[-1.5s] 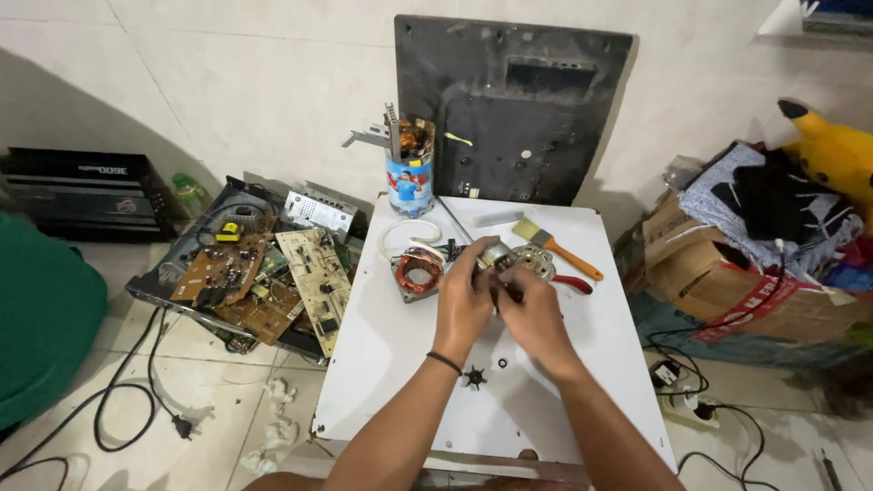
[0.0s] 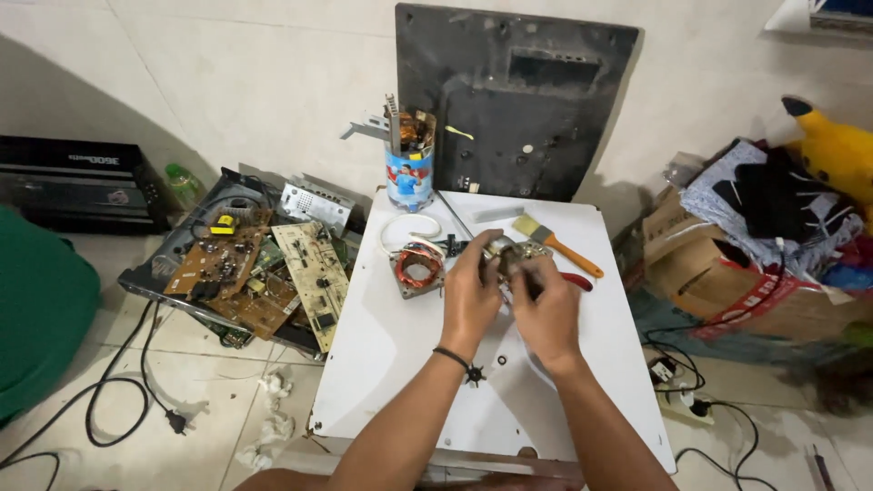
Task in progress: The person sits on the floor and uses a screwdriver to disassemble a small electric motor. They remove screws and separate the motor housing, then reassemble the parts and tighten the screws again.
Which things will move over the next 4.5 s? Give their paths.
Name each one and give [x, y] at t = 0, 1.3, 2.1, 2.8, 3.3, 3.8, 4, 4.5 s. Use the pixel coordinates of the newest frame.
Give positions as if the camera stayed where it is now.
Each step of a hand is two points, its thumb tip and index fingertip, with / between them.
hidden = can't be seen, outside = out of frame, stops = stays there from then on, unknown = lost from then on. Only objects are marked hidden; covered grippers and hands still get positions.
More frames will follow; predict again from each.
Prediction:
metal motor housing with rotor shaft: [502, 259] [484, 249] [473, 243] [487, 251] [489, 252] [490, 258] stops
folded brown sandpaper: [527, 282] [540, 277] [550, 231] [530, 241] [529, 239] [523, 246] stops
left hand: [494, 262]/[499, 231] [481, 248]/[474, 218] [479, 241]/[451, 215] [495, 256]/[482, 219] [494, 254]/[485, 220] [494, 261]/[480, 227] [496, 266]/[480, 234] [498, 271]/[482, 247]
right hand: [513, 273]/[516, 269] [513, 268]/[511, 269] [544, 226]/[536, 223] [505, 245]/[514, 263] [508, 238]/[511, 249] [505, 248]/[521, 264] [502, 250]/[522, 262] [504, 257]/[522, 258]

